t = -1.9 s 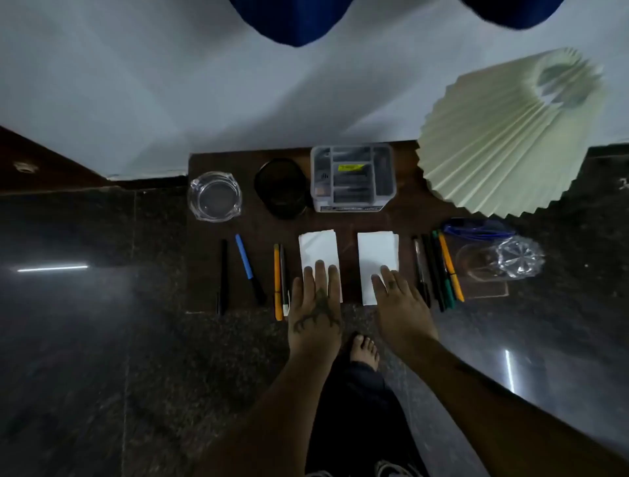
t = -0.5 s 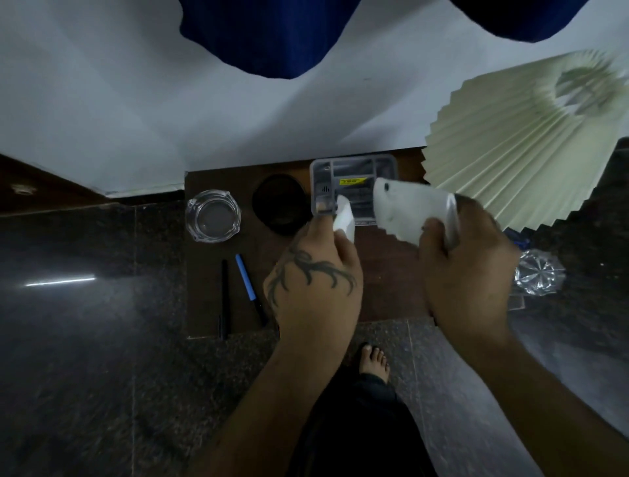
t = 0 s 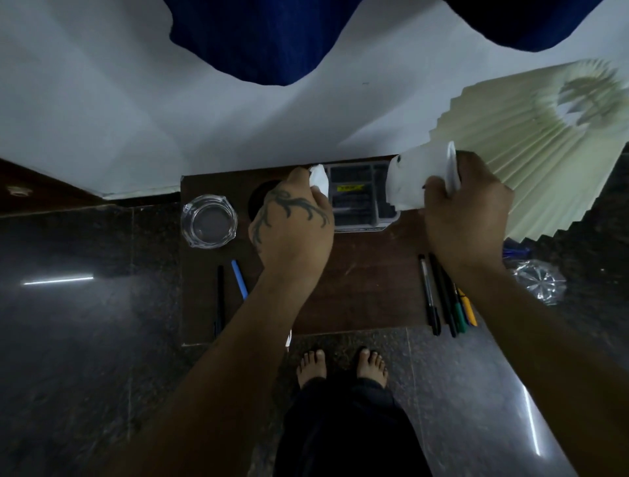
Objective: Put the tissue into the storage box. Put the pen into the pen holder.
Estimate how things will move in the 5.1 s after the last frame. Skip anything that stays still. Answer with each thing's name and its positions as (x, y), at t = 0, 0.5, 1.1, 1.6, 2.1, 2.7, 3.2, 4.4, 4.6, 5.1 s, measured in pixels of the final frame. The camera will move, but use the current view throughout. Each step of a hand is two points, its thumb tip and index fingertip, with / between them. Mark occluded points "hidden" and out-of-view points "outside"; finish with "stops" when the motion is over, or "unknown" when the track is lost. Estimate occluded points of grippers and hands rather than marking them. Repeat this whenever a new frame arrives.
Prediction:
plain white folded tissue: (319, 180) (318, 184) (325, 184) (321, 183) (317, 186) (304, 200) stops
white tissue with blue mark: (421, 177) (416, 175) (407, 163) (405, 181) (389, 185) (405, 192) stops
orange pen: (271, 303) (271, 303) (271, 303) (271, 303) (271, 303) (271, 303) (271, 303) (275, 303) (269, 300) (239, 269)
grey pen with white clip: (277, 302) (277, 302) (277, 302) (277, 302) (277, 302) (277, 302) (277, 302) (285, 304) (308, 295) (296, 255)
left hand: (310, 181)/(307, 188) (308, 183)/(302, 188) (312, 182)/(311, 187) (313, 186)/(310, 188) (316, 195)/(309, 202) (291, 298)/(291, 313) (268, 340)/(250, 341) (274, 334)/(272, 332) (262, 327)/(260, 324) (218, 293)/(219, 287)
right hand: (445, 177)/(443, 164) (437, 171)/(434, 165) (425, 166)/(420, 157) (426, 177)/(422, 165) (389, 185)/(396, 166) (356, 271)/(358, 252) (302, 330)/(309, 318) (298, 326)/(292, 330) (324, 312)/(323, 314) (333, 279)/(336, 271)

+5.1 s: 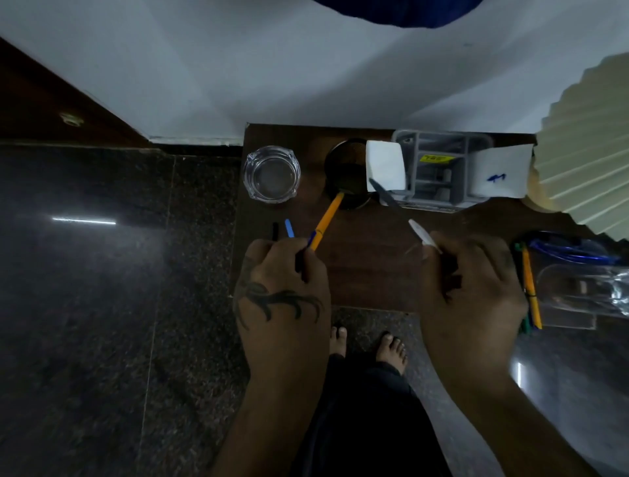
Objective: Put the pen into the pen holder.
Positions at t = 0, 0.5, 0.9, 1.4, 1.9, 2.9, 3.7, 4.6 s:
orange pen: (324, 223) (336, 184) (343, 177) (350, 175) (349, 181) stops
grey pen with white clip: (405, 215) (375, 173) (366, 167) (368, 182) (362, 192) stops
blue pen with dark cap: (290, 229) (290, 229) (290, 229) (290, 229) (290, 229) (297, 253) (404, 205) (366, 176)
slim black pen: (275, 231) (275, 231) (275, 231) (275, 231) (275, 231) (262, 258) (285, 195) (342, 158)
left hand: (308, 244)/(305, 238) (329, 197)/(329, 211) (333, 182)/(333, 198) (350, 230)/(332, 241) (285, 265)/(284, 270) (273, 311)/(261, 308) (284, 231)/(272, 221) (337, 178)/(329, 175)
right hand: (438, 248)/(439, 241) (400, 197)/(402, 190) (382, 181)/(385, 180) (375, 186)/(379, 180) (365, 241)/(366, 238) (309, 280)/(320, 269) (436, 229)/(449, 223) (378, 178)/(375, 158)

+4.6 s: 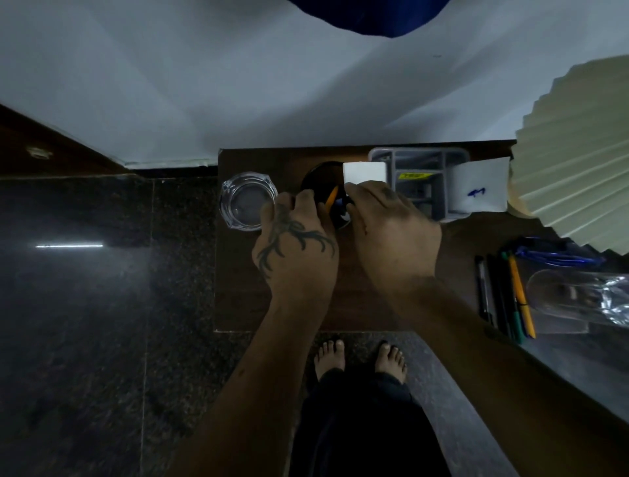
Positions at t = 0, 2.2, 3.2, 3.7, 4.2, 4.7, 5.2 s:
blue pen with dark cap: (343, 204) hidden hidden (357, 220) stops
clear pen with black cap: (484, 291) (489, 292) (453, 310) (391, 296) (302, 201) (308, 191) hidden
black pen: (498, 294) (500, 295) (525, 311) (513, 264) (349, 193) (346, 195) hidden
left hand: (314, 207)/(306, 204) (499, 342)/(480, 331) (451, 333)/(438, 332) (411, 329)/(384, 314) (304, 200)/(294, 193) (309, 191)/(304, 189) (294, 221)/(297, 233)
right hand: (355, 206)/(351, 184) (516, 348)/(517, 337) (560, 344)/(554, 328) (598, 300)/(587, 282) (367, 194)/(364, 183) (355, 201)/(347, 188) (381, 219)/(378, 209)

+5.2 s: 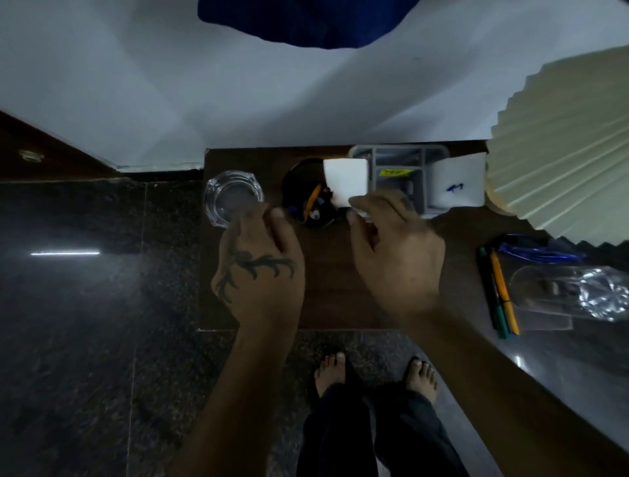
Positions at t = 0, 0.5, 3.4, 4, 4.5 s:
green-capped pen: (492, 293) (492, 293) (262, 182) (289, 181) (291, 190)
orange pen: (504, 292) (504, 292) (349, 161) (324, 178) (318, 186)
left hand: (268, 212)/(274, 226) (437, 319)/(422, 320) (259, 172)/(253, 174) (285, 179)/(284, 188) (292, 185)/(285, 189)
right hand: (355, 211)/(353, 201) (503, 340)/(490, 328) (368, 149)/(372, 129) (336, 179)/(325, 161) (337, 192)/(323, 168)

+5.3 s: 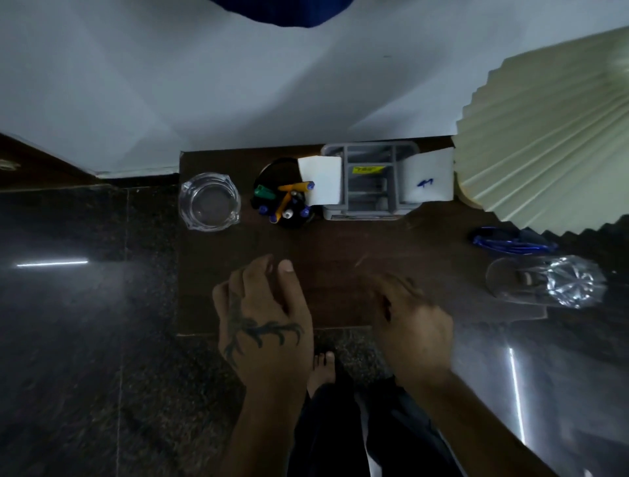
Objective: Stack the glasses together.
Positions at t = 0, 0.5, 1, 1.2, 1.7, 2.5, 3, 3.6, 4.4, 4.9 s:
tall clear drinking glass: (548, 280) (548, 280) (548, 280) (548, 280) (533, 280) (431, 312) (281, 320) (194, 254) (196, 184) (207, 190)
left hand: (281, 263)/(271, 261) (395, 304)/(382, 299) (485, 293)/(464, 282) (499, 272)/(487, 285) (526, 260)/(517, 287) (415, 292)/(427, 309) (249, 307)/(270, 320) (169, 270)/(166, 239) (172, 207)/(157, 164) (184, 214)/(169, 176)
right hand: (378, 293)/(365, 277) (430, 324)/(419, 295) (516, 330)/(507, 320) (557, 328)/(544, 313) (576, 271)/(558, 283) (458, 296)/(442, 303) (293, 304)/(283, 307) (200, 249)/(191, 236) (202, 194)/(190, 174) (210, 205)/(194, 187)

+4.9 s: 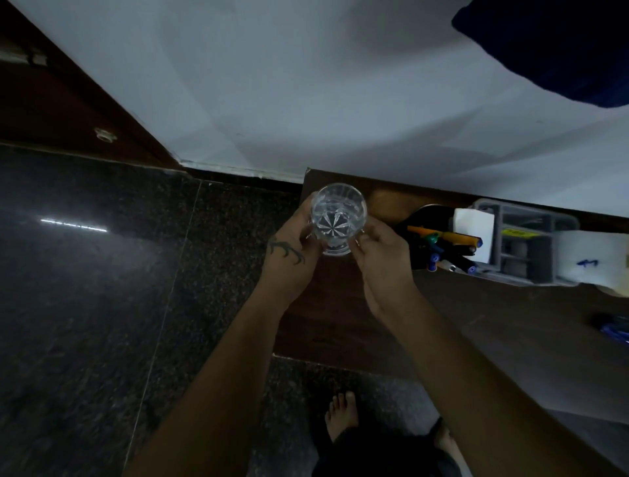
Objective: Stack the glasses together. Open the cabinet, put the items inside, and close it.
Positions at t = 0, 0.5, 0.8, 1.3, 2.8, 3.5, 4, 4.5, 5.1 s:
dark wooden cabinet door: hidden hidden hidden hidden (357, 366) (348, 403) (323, 421) (294, 434) (278, 426)
left hand: (323, 237)/(317, 196) (318, 249)/(301, 215) (344, 320)/(335, 291) (442, 382)/(427, 351) (414, 396)/(401, 378) (393, 460)/(389, 457) outside outside outside
right hand: (357, 236)/(345, 213) (362, 260)/(362, 224) (391, 341)/(390, 311) (493, 400)/(484, 372) (456, 401)/(452, 381) (433, 454)/(430, 465) outside outside outside

